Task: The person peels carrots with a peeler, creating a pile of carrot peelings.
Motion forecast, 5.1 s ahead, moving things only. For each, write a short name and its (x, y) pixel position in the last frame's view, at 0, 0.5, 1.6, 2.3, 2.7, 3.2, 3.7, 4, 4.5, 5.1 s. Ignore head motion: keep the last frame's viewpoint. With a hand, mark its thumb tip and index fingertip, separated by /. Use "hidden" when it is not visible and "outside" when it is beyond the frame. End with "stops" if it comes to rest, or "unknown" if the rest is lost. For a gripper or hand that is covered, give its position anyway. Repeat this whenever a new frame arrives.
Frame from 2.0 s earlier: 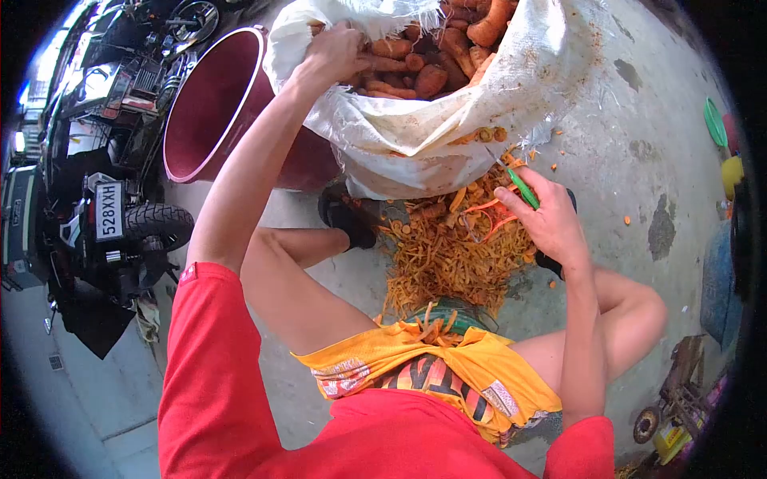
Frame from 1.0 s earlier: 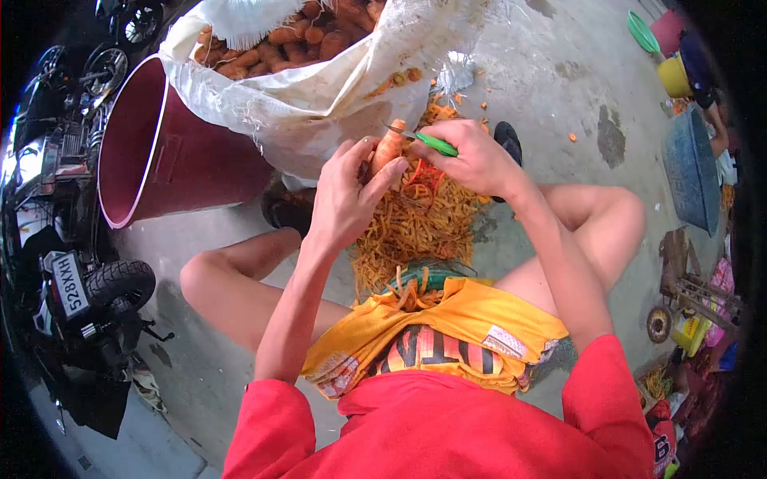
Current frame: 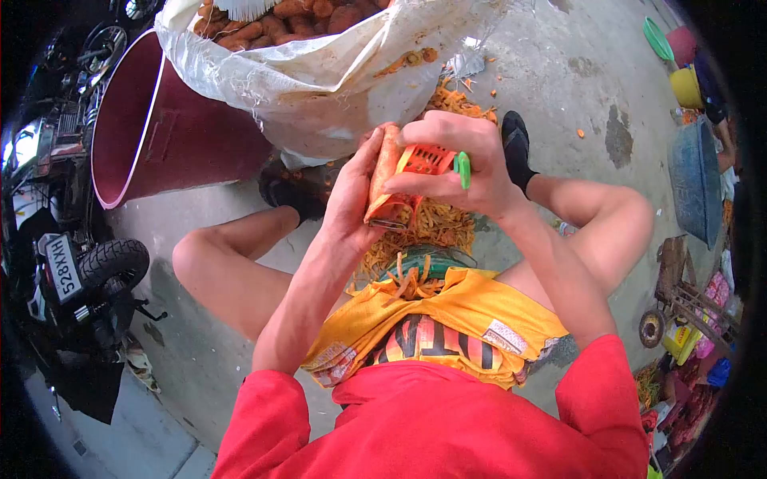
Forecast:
slender carrot: (383, 174) (393, 180) (377, 183) (385, 193) (386, 189) (377, 187) (384, 187) (386, 190) (382, 183) (381, 192)
orange plastic peeler: (410, 180) (431, 153) (416, 162) (452, 101) (448, 105) (404, 177) (444, 102) (453, 97) (448, 105) (416, 156)
green utility knife: (463, 169) (473, 132) (457, 155) (490, 84) (498, 77) (452, 169) (487, 87) (489, 75) (504, 88) (454, 139)
left hand: (375, 133)/(403, 131) (385, 138)/(404, 133) (373, 137)/(396, 138) (376, 145)/(398, 147) (381, 145)/(396, 144) (377, 133)/(401, 134) (378, 146)/(397, 147) (378, 143)/(395, 147) (371, 143)/(392, 138) (376, 142)/(399, 144)
right hand: (397, 191)/(405, 146) (415, 132)/(428, 116) (405, 138)/(421, 123) (432, 97)/(447, 87) (429, 94)/(442, 86) (400, 143)/(415, 127) (424, 105)/(437, 94) (433, 94)/(452, 83) (429, 105)/(448, 84) (402, 148)/(414, 118)

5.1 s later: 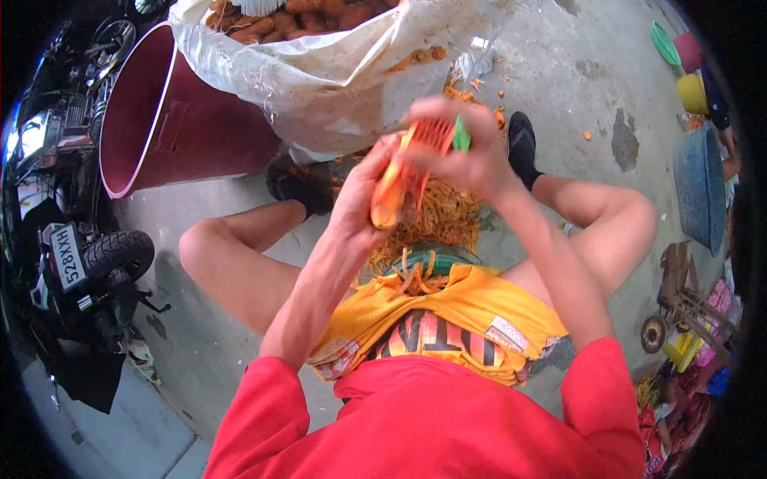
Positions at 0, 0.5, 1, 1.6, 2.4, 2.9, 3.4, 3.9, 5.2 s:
slender carrot: (388, 186) (392, 183) (394, 178) (393, 184) (404, 179) (384, 128) (387, 143) (112, 105) hidden
orange plastic peeler: (423, 150) (453, 100) (448, 119) (447, 112) (458, 109) (433, 152) (435, 184) (464, 178) (487, 168)
green utility knife: (460, 134) (497, 79) (501, 99) (498, 96) (481, 82) (435, 128) (429, 129) (444, 132) (469, 119)
left hand: (384, 137)/(407, 139) (384, 139)/(404, 138) (387, 134)/(402, 133) (390, 134)/(407, 133) (405, 138)/(405, 146) (390, 134)/(392, 125) (396, 149)/(386, 142) (106, 116)/(142, 67) (286, 2)/outside
right hand: (410, 142)/(422, 113) (429, 102)/(444, 78) (432, 112)/(445, 95) (437, 108)/(447, 94) (452, 100)/(468, 89) (423, 152)/(430, 133) (424, 155)/(434, 144) (450, 159)/(463, 142) (473, 143)/(481, 123)

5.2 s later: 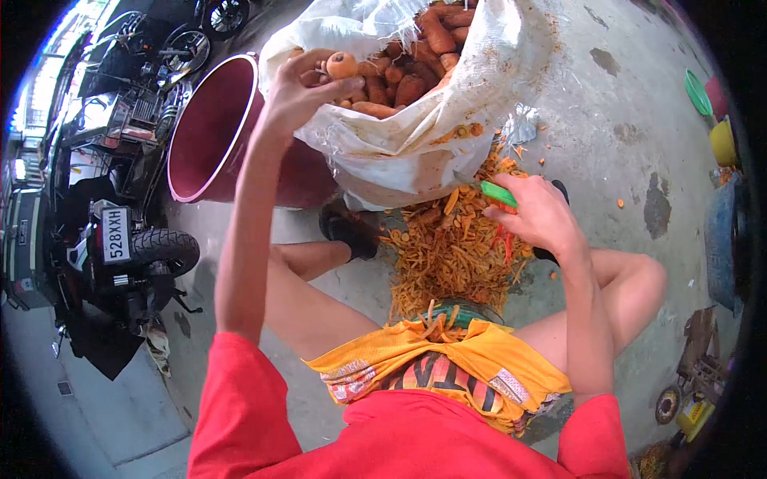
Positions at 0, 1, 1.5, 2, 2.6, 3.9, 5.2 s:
short thick carrot: (340, 67) (429, 199) (425, 203) (445, 224) (447, 227) (441, 244) (440, 232)
orange plastic peeler: (505, 235) (468, 239) (501, 190) (473, 193) (477, 191) (490, 178) (471, 213)
green utility knife: (494, 192) (463, 204) (538, 153) (524, 168) (523, 169) (544, 162) (524, 199)
left hand: (356, 80)/(352, 66) (437, 214)/(426, 194) (432, 206)/(432, 167) (450, 261)/(448, 190) (446, 265)/(445, 193) (432, 287)/(440, 199) (436, 286)/(442, 196)
right hand: (495, 213)/(504, 195) (465, 210)/(466, 200) (494, 170)/(505, 165) (467, 184)/(481, 163) (469, 177)/(482, 163) (475, 176)/(489, 161) (466, 193)/(478, 172)

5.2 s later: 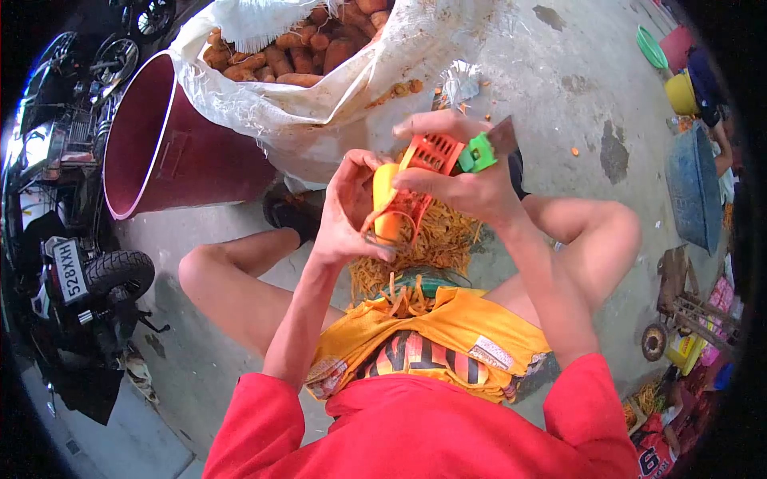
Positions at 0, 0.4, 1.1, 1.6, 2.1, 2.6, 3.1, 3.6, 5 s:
short thick carrot: (386, 202) (387, 210) (387, 219) (389, 203) (381, 208) (385, 211) (389, 201) (389, 212) (384, 200)
orange plastic peeler: (418, 175) (430, 149) (442, 121) (428, 163) (447, 117) (434, 149) (441, 133) (446, 125) (438, 129)
green utility knife: (481, 151) (482, 116) (502, 103) (498, 138) (514, 96) (495, 130) (510, 116) (503, 106) (503, 104)
left hand: (391, 265)/(382, 161) (387, 262)/(381, 165) (383, 277)/(381, 172) (388, 261)/(384, 159) (388, 263)/(383, 166) (384, 263)/(381, 166) (386, 260)/(382, 161) (386, 264)/(383, 163) (379, 254)/(374, 160)
right hand: (410, 152)/(421, 126) (414, 136)/(427, 121) (423, 127)/(436, 109) (420, 146)/(431, 119) (427, 115)/(438, 101) (420, 132)/(429, 116) (424, 124)/(437, 105) (431, 117)/(442, 100) (427, 119)/(436, 98)

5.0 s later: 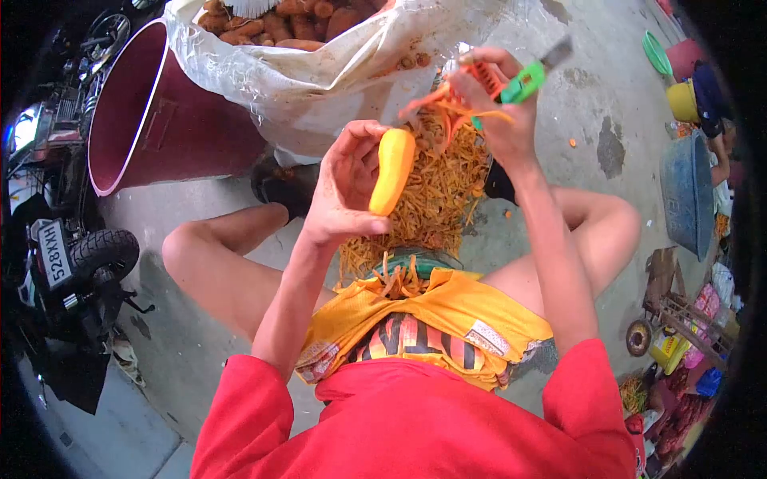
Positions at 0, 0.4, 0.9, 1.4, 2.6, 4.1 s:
short thick carrot: (392, 171) (379, 141) (382, 154) (408, 191) (356, 136) hidden
tapered carrot: (300, 46) (300, 46) (300, 46) (300, 46) (300, 46) outside
orange plastic peeler: (453, 101) (469, 93) (444, 107) (450, 100) (403, 182) (461, 161)
green utility knife: (524, 83) (528, 79) (509, 82) (490, 69) (411, 140) (461, 115)
left hand: (385, 230)/(381, 129) (371, 161)/(387, 114) (359, 156)/(402, 153) (404, 197)/(419, 179) (359, 155)/(346, 133) outside
right hand: (443, 89)/(454, 69) (461, 73)/(472, 64) (443, 80)/(453, 68) (433, 92)/(441, 79) (385, 162)/(398, 151) (451, 143)/(464, 127)

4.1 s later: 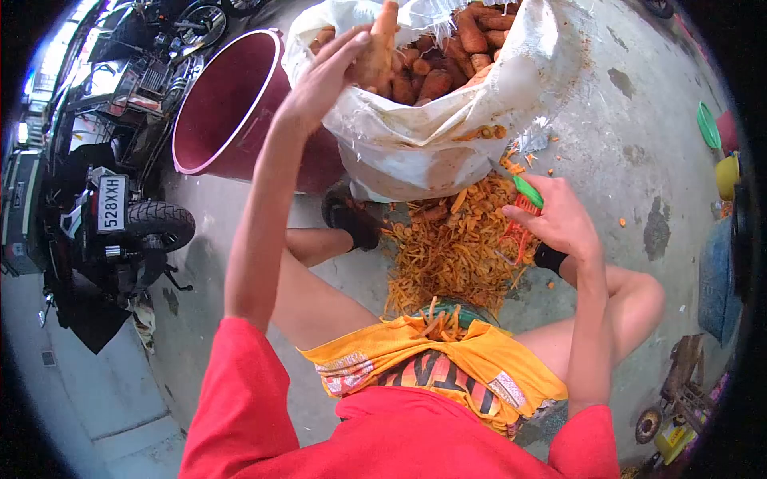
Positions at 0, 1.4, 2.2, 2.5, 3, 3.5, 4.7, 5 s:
tapered carrot: (378, 50) (448, 229) (448, 229) (447, 229) (445, 236) (450, 230) (442, 237) (443, 237)
orange plastic peeler: (518, 228) (464, 225) (515, 171) (503, 174) (463, 227) (514, 173) (458, 228) (460, 230)
green utility knife: (524, 188) (506, 222) (543, 168) (538, 168) (503, 227) (555, 160) (502, 232) (499, 231)
left hand: (380, 44)/(399, 49) (452, 193)/(464, 189) (452, 199)/(466, 197) (450, 197)/(463, 196) (449, 190)/(467, 192) (451, 199)/(467, 197) stops
right hand: (512, 211)/(525, 198) (477, 192)/(488, 176) (492, 175)/(499, 170) (487, 176)/(501, 164) (484, 182)/(493, 178) (497, 166)/(510, 159) (465, 211)/(476, 193) (481, 188)/(489, 180)

